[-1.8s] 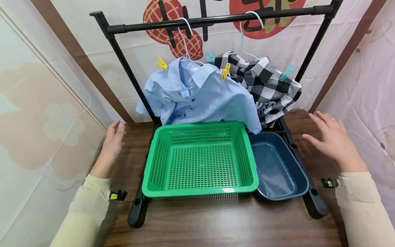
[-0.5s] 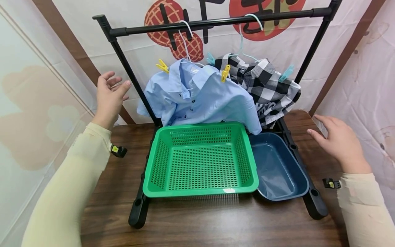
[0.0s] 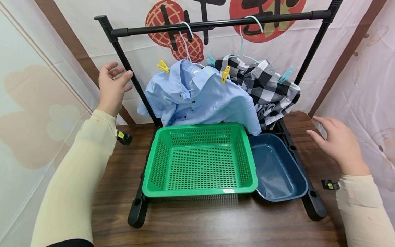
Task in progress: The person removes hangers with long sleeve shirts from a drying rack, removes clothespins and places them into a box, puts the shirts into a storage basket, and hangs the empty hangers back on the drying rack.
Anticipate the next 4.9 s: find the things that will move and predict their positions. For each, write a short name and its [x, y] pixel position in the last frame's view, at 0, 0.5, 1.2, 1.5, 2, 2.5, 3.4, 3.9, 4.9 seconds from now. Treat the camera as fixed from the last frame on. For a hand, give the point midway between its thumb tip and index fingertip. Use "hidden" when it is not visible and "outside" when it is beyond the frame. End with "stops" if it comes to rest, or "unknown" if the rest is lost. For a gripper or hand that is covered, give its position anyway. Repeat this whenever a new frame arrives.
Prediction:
left hand: [118, 67] [124, 70] [127, 72] [127, 73] [128, 75] stops
right hand: [303, 125] [303, 125] [291, 120] [277, 113] [251, 99] [233, 90] [225, 90] [221, 90] [226, 78]

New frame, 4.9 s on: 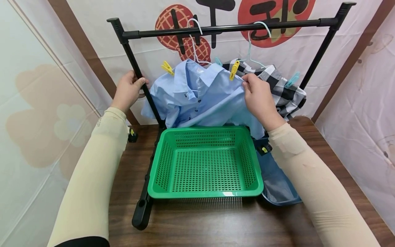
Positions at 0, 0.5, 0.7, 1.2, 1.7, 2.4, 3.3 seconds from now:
light blue shirt: [205, 99] [202, 96] [201, 96] [202, 98] [207, 104] [209, 109] [216, 99]
white hanger: [196, 57] [192, 54] [192, 52] [194, 57] [198, 67] [200, 75] [211, 54]
yellow clothespin: [235, 69] [231, 66] [231, 64] [231, 67] [236, 77] [240, 86] [259, 69]
yellow clothespin: [168, 68] [165, 65] [164, 64] [166, 68] [170, 77] [170, 86] [172, 64]
right hand: [234, 81] [231, 77] [230, 75] [231, 78] [235, 87] [239, 96] [259, 81]

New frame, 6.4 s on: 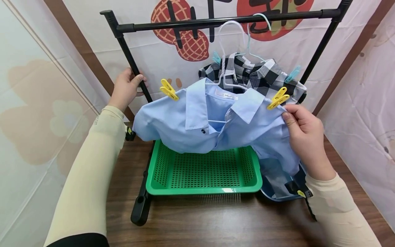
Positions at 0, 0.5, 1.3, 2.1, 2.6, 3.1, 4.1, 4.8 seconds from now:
light blue shirt: [216, 126] [213, 133] [212, 137] stops
white hanger: [223, 80] [220, 92] [217, 99] [216, 99] [216, 99] [216, 99] [213, 101] [210, 104]
yellow clothespin: [278, 98] [271, 109] [268, 116] [267, 116] [267, 116] [268, 116] [267, 116] [263, 118]
yellow clothespin: [169, 90] [169, 103] [169, 110] [169, 110] [168, 110] [168, 111] [166, 114] [164, 118]
left hand: [135, 75] [135, 75] [135, 75] [132, 74] [125, 80] [132, 98] [146, 127] [145, 130]
right hand: [274, 111] [269, 120] [266, 126] [265, 127] [265, 126] [265, 127] [264, 127] [261, 128]

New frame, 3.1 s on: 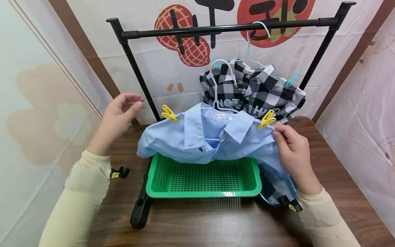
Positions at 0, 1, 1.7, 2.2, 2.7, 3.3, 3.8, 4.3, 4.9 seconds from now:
white hanger: [217, 103] [214, 105] [211, 107] [208, 110] [207, 112] [206, 113] [205, 113] [205, 114] [210, 116]
yellow clothespin: [267, 119] [266, 120] [263, 121] [261, 122] [259, 124] [258, 124] [255, 125] [255, 126] [259, 132]
yellow clothespin: [170, 114] [168, 117] [166, 121] [164, 125] [164, 127] [164, 128] [161, 127] [162, 127] [166, 128]
left hand: [135, 101] [148, 129] [147, 132] [147, 135] [147, 137] [148, 138] [145, 138] [145, 137] [149, 138]
right hand: [264, 130] [263, 130] [261, 131] [259, 132] [258, 133] [257, 133] [255, 134] [255, 133] [255, 130]

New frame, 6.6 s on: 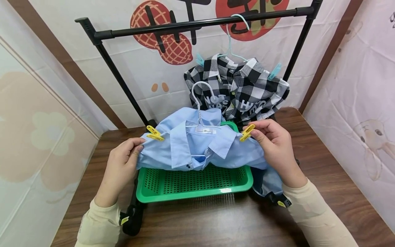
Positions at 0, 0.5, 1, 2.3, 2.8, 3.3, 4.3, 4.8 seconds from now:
light blue shirt: [204, 145] [203, 145] [200, 144] [198, 136] [197, 136] [198, 137] [194, 139] [195, 140]
white hanger: [200, 119] [200, 120] [194, 115] [175, 101] [175, 101] [176, 102] [174, 106] [175, 109]
yellow clothespin: [248, 132] [249, 132] [256, 130] [273, 125] [277, 130] [277, 140] [264, 164] [264, 164]
yellow clothespin: [155, 134] [155, 134] [149, 132] [136, 124] [136, 124] [137, 125] [132, 130] [133, 132]
left hand: [135, 144] [135, 144] [131, 142] [121, 138] [121, 137] [121, 138] [115, 143] [116, 146]
right hand: [243, 128] [246, 126] [253, 125] [267, 121] [269, 129] [268, 137] [265, 132] [234, 127]

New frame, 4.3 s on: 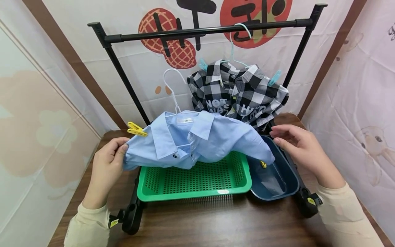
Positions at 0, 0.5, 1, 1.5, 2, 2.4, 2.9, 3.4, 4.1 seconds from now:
light blue shirt: [197, 141] [198, 142] [191, 143] [187, 150] [185, 151] [176, 151] [172, 152] stops
white hanger: [178, 108] [179, 111] [179, 111] [175, 94] [175, 97] [177, 104] [180, 109] [180, 111] [183, 112]
right hand: [265, 135] [236, 129] [193, 129] [154, 122] [120, 120] [108, 119] [120, 130] [123, 136] [125, 136]

